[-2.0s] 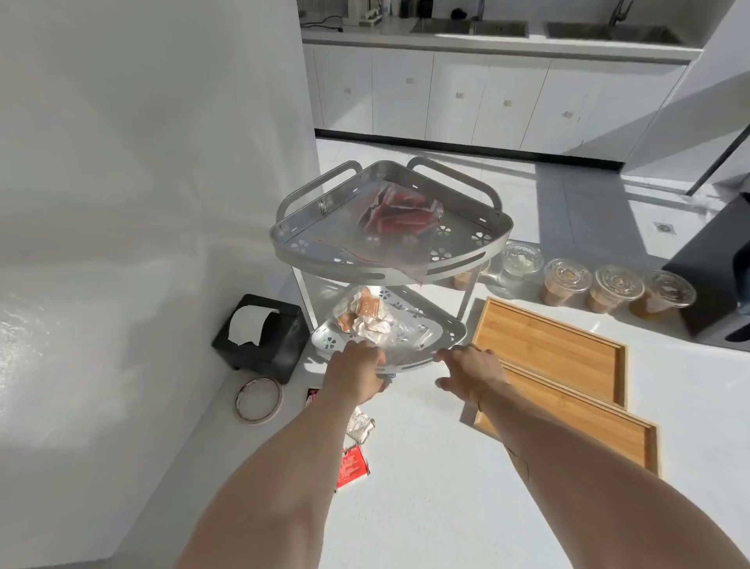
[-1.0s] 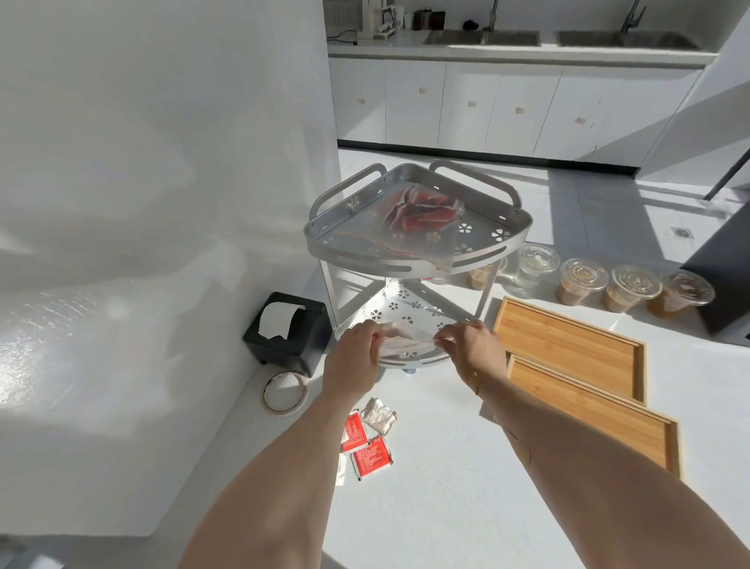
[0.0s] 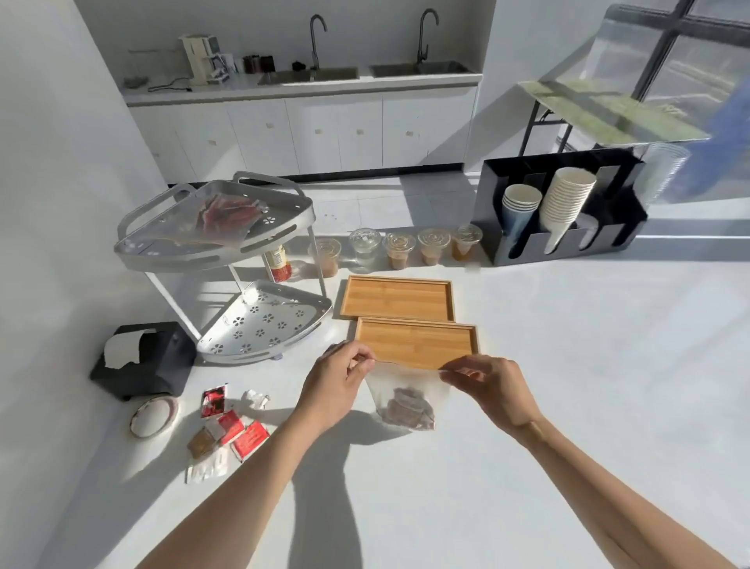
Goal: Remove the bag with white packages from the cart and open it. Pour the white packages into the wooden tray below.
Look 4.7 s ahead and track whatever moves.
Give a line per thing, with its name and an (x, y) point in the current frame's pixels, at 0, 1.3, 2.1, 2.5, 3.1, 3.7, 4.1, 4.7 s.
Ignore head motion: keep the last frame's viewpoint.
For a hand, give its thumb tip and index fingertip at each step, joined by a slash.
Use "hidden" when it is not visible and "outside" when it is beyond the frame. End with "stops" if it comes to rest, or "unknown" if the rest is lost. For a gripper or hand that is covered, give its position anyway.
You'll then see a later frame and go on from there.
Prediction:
clear zip bag (white packets): (407, 395) (431, 443) (430, 453) (433, 451) (436, 431) (448, 442) (421, 414) (405, 369)
bunch of white and brown packets: (407, 408) hidden (444, 474) (443, 472) (431, 439) (438, 453) (414, 417) (390, 376)
left hand: (368, 360)/(372, 361) (425, 447)/(433, 455) (423, 442)/(422, 452) (420, 434)/(415, 446) (400, 405)/(391, 417) (437, 415)/(428, 430) (362, 433)/(369, 420) (354, 378)/(361, 373)
right hand: (442, 377)/(441, 377) (436, 438)/(435, 437) (428, 432)/(430, 444) (437, 438)/(442, 453) (487, 413)/(508, 426) (445, 383)/(457, 408) (424, 382)/(428, 396) (438, 342)/(437, 344)

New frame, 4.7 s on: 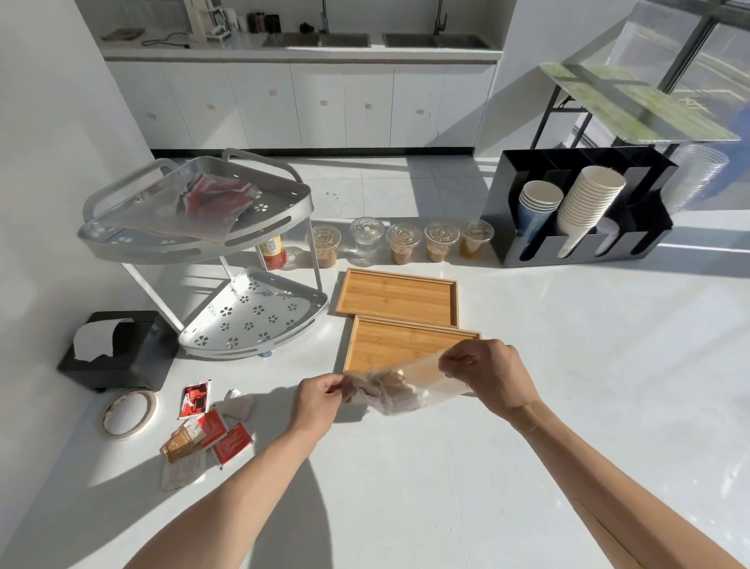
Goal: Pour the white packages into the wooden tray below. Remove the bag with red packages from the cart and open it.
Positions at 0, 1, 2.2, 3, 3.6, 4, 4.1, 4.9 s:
clear zip bag (white packets): (404, 386) (400, 319) (417, 306) (387, 303) (306, 470) (246, 555) (240, 562) (231, 562)
bunch of white and brown packets: (387, 388) (371, 321) (415, 354) stops
left hand: (348, 389)/(355, 385) (375, 295)/(376, 290) (419, 269)/(425, 269) (344, 270)/(349, 271) (241, 450)/(240, 444) (195, 525)/(191, 516) (192, 529)/(185, 522) (151, 391)/(144, 379)
right hand: (444, 362)/(442, 364) (437, 343)/(434, 344) (436, 333)/(440, 337) (426, 320)/(431, 323) (354, 433)/(354, 408) (309, 504)/(313, 504) (306, 511)/(313, 514) (288, 355)/(298, 330)

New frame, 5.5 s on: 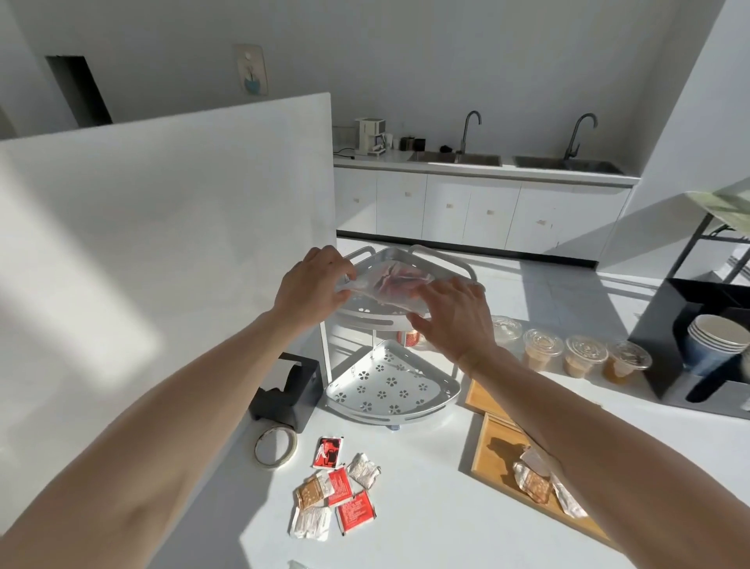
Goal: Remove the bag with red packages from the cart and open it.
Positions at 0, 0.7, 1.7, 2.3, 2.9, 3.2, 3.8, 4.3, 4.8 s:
clear zip bag (red packets): (389, 285) (430, 267) outside outside outside outside outside outside outside
bunch of red packets: (398, 283) (424, 291) outside outside outside outside outside outside outside
left hand: (347, 288)/(351, 276) (394, 229)/(392, 226) (577, 568)/outside outside outside outside outside outside outside
right hand: (414, 319)/(419, 301) (485, 235)/(484, 235) outside outside outside outside outside outside outside

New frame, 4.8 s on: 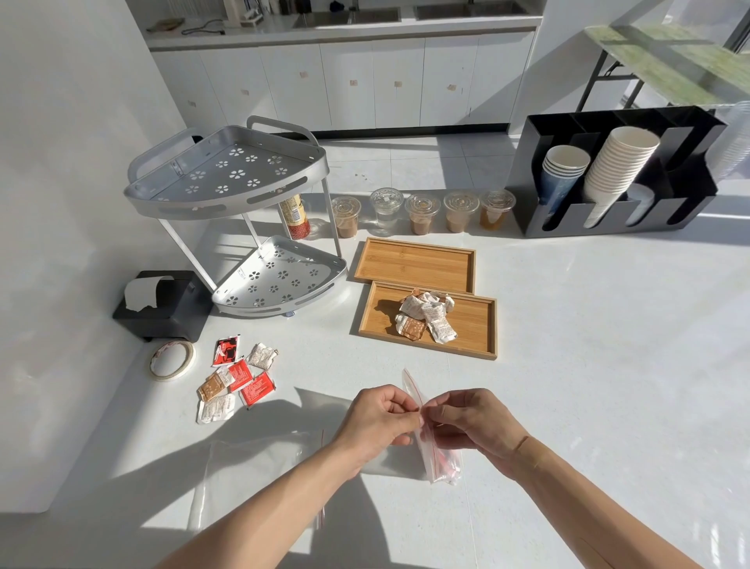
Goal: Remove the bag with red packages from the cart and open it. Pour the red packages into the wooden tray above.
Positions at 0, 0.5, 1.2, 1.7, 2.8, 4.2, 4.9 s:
clear zip bag (red packets): (431, 433) (432, 432) (441, 434) (442, 430) (429, 376) (409, 241) (403, 228)
bunch of red packets: (442, 460) (443, 460) (444, 454) (427, 433) (415, 380) (382, 252) (412, 258)
left hand: (423, 419)/(418, 412) (432, 417)/(419, 413) (428, 417)/(427, 429) (407, 398)/(398, 406) (382, 402)/(383, 371) (370, 222)/(373, 223) (390, 183)/(394, 188)
right hand: (428, 411)/(423, 416) (428, 411)/(423, 417) (445, 413)/(449, 429) (506, 406)/(521, 417) (432, 339)/(435, 355) (448, 243)/(448, 249) (434, 255)/(435, 262)

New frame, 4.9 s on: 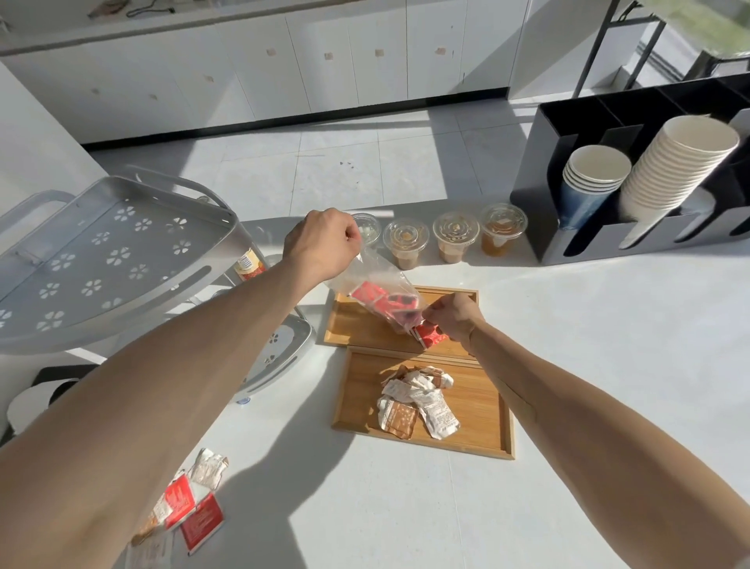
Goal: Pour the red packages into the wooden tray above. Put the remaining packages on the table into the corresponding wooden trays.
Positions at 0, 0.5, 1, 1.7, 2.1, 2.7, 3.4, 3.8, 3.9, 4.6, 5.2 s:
clear zip bag (red packets): (377, 287) (354, 278) (354, 274) (384, 341) (358, 520) outside outside outside stops
left hand: (350, 236)/(358, 240) (326, 218)/(338, 221) (325, 214)/(338, 217) (284, 321)/(294, 322) (257, 520)/(263, 515) outside outside outside outside outside (127, 534)/(123, 512)
right hand: (422, 312)/(425, 318) (395, 304)/(396, 314) (398, 304)/(396, 313) (447, 325)/(456, 332) (410, 506)/(415, 475) outside outside outside/(372, 540) (345, 566)/(351, 533) (225, 536)/(235, 512) (208, 485)/(219, 459)

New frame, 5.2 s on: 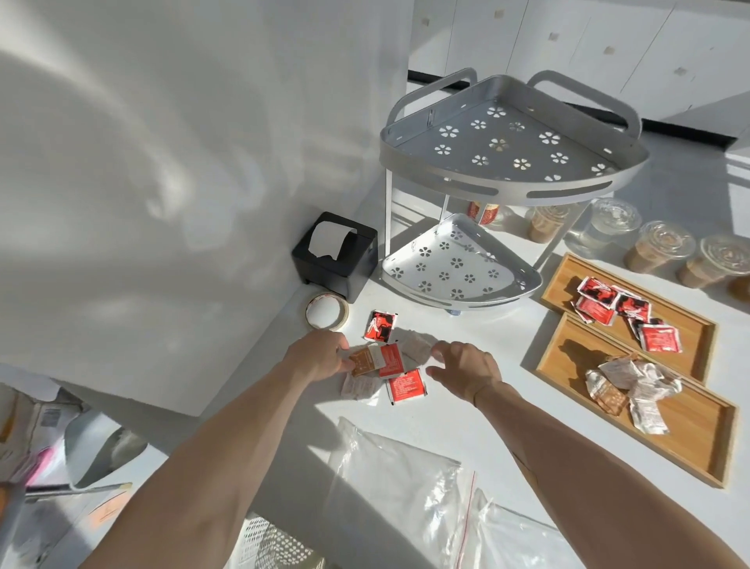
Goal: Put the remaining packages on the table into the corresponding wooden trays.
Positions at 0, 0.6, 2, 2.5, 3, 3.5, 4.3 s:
small white packet: (416, 346) (411, 333) (544, 452) (698, 500) outside (691, 436) (708, 439)
pair of brown and white packets: (362, 373) (361, 376) (378, 388) (551, 403) (670, 424) (656, 392) (663, 397)
left hand: (355, 363)/(346, 347) (376, 368)/(360, 346) (376, 392)/(375, 376) (544, 405)/(556, 389) (659, 426)/(663, 413) (668, 402)/(670, 392) (662, 414)/(645, 392)
right hand: (429, 361)/(432, 347) (421, 345)/(424, 333) (556, 453)/(552, 443) (712, 499)/(705, 495) outside (720, 439)/(698, 418) (734, 450)/(728, 436)

